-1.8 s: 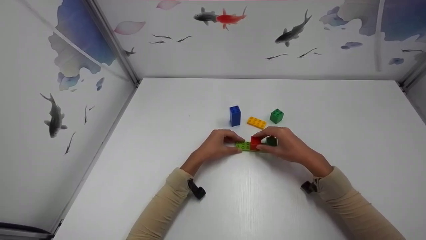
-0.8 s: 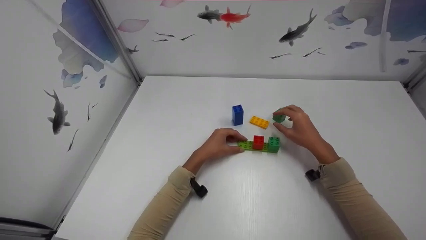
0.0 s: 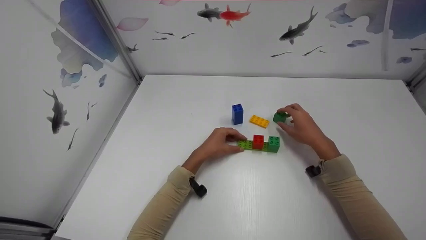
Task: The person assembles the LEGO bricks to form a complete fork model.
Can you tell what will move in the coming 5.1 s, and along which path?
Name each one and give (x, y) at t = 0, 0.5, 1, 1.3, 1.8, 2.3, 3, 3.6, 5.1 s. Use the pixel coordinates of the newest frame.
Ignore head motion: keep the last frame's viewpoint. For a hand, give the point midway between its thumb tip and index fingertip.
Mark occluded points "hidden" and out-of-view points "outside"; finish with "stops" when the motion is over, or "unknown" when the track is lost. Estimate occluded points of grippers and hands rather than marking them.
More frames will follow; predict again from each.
green square brick: (280, 118) (279, 122) (275, 121) (270, 120) (264, 122) (256, 126) (248, 133) (245, 140) (243, 142)
right hand: (280, 120) (280, 122) (276, 121) (272, 120) (267, 122) (259, 126) (252, 134) (248, 140) (244, 140)

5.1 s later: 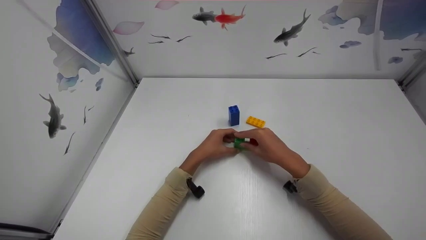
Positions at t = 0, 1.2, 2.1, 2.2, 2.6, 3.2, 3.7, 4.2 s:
right hand: (241, 141) (242, 142) (242, 143) (242, 142) (242, 143) (242, 143) (243, 144) (255, 143)

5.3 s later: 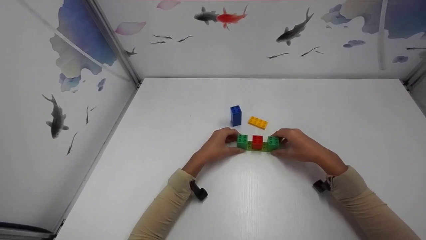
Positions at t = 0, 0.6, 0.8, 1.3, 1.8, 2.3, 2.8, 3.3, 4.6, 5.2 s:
green square brick: (242, 141) (245, 136) (245, 135) (244, 131) (238, 122) (235, 118) (235, 117) (235, 118) (241, 126) (241, 128)
green square brick: (273, 143) (276, 137) (276, 137) (276, 134) (270, 122) (267, 115) (266, 114) (268, 116) (274, 127) (273, 130)
red square brick: (257, 142) (261, 137) (260, 136) (260, 133) (253, 122) (251, 117) (250, 116) (251, 117) (257, 126) (257, 129)
long lime green plate: (256, 149) (259, 144) (260, 144) (259, 140) (253, 129) (251, 125) (250, 124) (251, 125) (257, 134) (257, 137)
flat yellow plate: (258, 123) (258, 123) (258, 123) (258, 123) (258, 123) (258, 123) (259, 125) (258, 131) (256, 144) (256, 147)
left hand: (245, 146) (245, 144) (246, 143) (246, 136) (239, 128) (238, 124) (237, 123) (238, 124) (243, 130) (243, 133)
right hand: (275, 148) (278, 143) (279, 142) (277, 139) (277, 133) (273, 131) (266, 128) (270, 134) (271, 139) (276, 137)

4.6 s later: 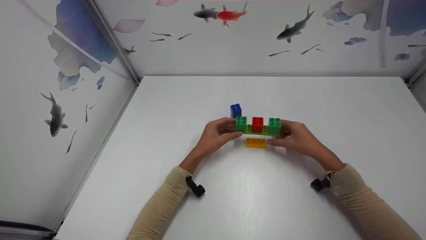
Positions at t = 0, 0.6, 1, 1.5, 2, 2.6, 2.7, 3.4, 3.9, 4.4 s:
green square brick: (241, 124) (241, 126) (242, 132) (242, 136) stops
green square brick: (274, 125) (274, 128) (273, 134) stops
red square brick: (257, 125) (257, 127) (257, 133) (257, 136) stops
long lime green plate: (257, 133) (257, 135) (257, 141) stops
left hand: (243, 128) (243, 132) (244, 138) (243, 141) stops

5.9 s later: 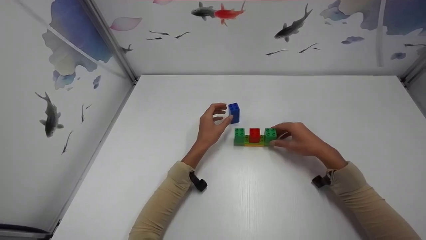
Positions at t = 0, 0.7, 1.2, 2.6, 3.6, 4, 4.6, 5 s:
green square brick: (240, 135) (240, 123) (242, 116) stops
green square brick: (270, 135) (272, 125) (275, 120) stops
red square brick: (254, 135) (256, 125) (258, 118) stops
long lime green plate: (254, 142) (256, 132) (258, 126) stops
flat yellow plate: (254, 145) (255, 134) (256, 129) stops
tall blue brick stack: (234, 113) (235, 112) (241, 127) (255, 134) stops
left hand: (232, 111) (237, 110) (242, 116) (250, 123) (242, 122) stops
right hand: (273, 140) (275, 131) (278, 125) stops

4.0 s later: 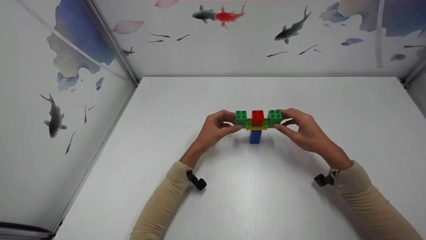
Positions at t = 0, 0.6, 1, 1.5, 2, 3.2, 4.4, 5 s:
right hand: (277, 122) (278, 122) (278, 123) (277, 122) (277, 123) (277, 125) (277, 123) (281, 113)

